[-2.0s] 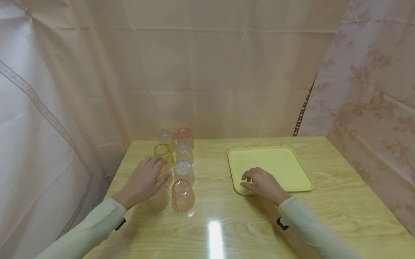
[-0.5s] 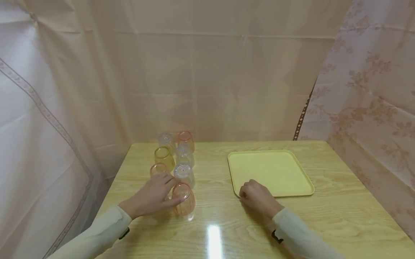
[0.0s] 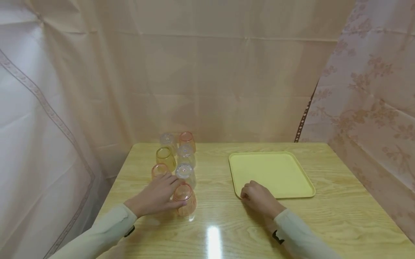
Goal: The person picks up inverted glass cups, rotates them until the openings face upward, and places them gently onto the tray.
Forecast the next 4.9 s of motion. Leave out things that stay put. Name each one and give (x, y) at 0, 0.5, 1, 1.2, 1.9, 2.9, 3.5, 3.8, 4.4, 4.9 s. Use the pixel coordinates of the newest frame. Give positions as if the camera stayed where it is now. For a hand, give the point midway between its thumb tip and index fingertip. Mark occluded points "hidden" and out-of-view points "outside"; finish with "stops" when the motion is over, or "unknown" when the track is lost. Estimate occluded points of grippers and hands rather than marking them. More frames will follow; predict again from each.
orange-pink translucent glass cup: (185, 201) (185, 200) (186, 202) (189, 203) (195, 199) (204, 196) (208, 195) (211, 192) (216, 189) (221, 185)
left hand: (186, 192) (187, 193) (189, 196) (190, 196) (194, 191) (201, 190) (205, 189) (208, 187) (211, 187) (212, 189)
right hand: (244, 198) (245, 199) (245, 199) (246, 199) (247, 199) (244, 200) (240, 197) (235, 192) (233, 188) (234, 185)

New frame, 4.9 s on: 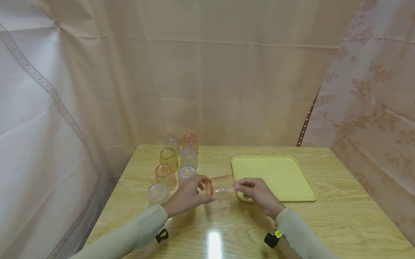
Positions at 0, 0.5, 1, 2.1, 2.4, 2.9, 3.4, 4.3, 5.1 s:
orange-pink translucent glass cup: (222, 186) (229, 181) (238, 176) (253, 169) (254, 169) (255, 169) (258, 167) (270, 165) (280, 163)
left hand: (214, 189) (215, 191) (223, 194) (232, 195) (233, 195) stops
right hand: (235, 186) (242, 181) (249, 175) (262, 170) (263, 169) (264, 168) (268, 167) (277, 165) (286, 163)

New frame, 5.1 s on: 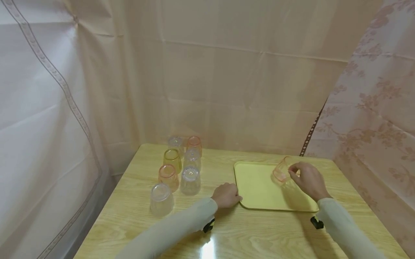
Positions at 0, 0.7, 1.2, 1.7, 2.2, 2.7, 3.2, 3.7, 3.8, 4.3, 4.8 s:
orange-pink translucent glass cup: (284, 170) (292, 170) (296, 169) (298, 169) (296, 168) stops
right hand: (290, 171) (298, 169) (299, 170) (300, 170) (298, 168) (298, 167) (297, 166) (292, 168) (290, 169) (277, 177) (263, 189)

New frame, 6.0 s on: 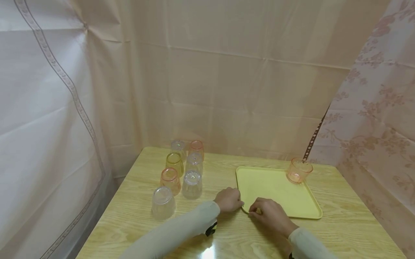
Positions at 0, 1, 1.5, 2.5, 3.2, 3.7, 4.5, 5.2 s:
clear glass cup: (163, 203) (163, 203) (163, 203) hidden (168, 203) (166, 204) (167, 206) (177, 204)
left hand: (239, 205) (231, 198) (213, 191) (182, 192) (170, 196) (168, 198) (167, 198) (176, 198)

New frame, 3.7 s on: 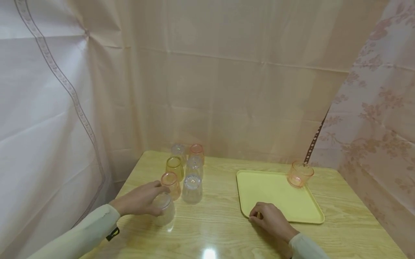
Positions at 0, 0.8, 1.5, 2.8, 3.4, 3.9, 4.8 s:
clear glass cup: (164, 209) (166, 211) (174, 209) (197, 207) (207, 206) (216, 206) (230, 205)
left hand: (167, 202) (167, 202) (176, 202) (197, 200) (207, 200) (216, 200) (227, 197)

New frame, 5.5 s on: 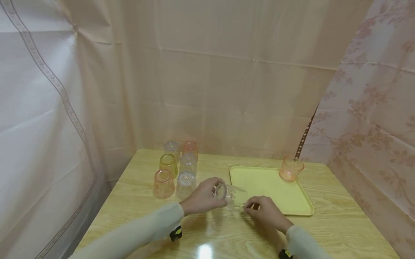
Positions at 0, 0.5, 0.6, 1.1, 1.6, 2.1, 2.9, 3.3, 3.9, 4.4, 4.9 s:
clear glass cup: (230, 197) (234, 197) (234, 197) (239, 196) (246, 193) (251, 190) (256, 186) (261, 183) (270, 184) (281, 185) (289, 187)
left hand: (227, 193) (229, 195) (229, 194) (228, 197) (225, 203) (229, 202) (232, 203) stops
right hand: (244, 210) (247, 197) (247, 197) (251, 196) (257, 192) (261, 189) (265, 186) (270, 184) (278, 184) (287, 184) (292, 185)

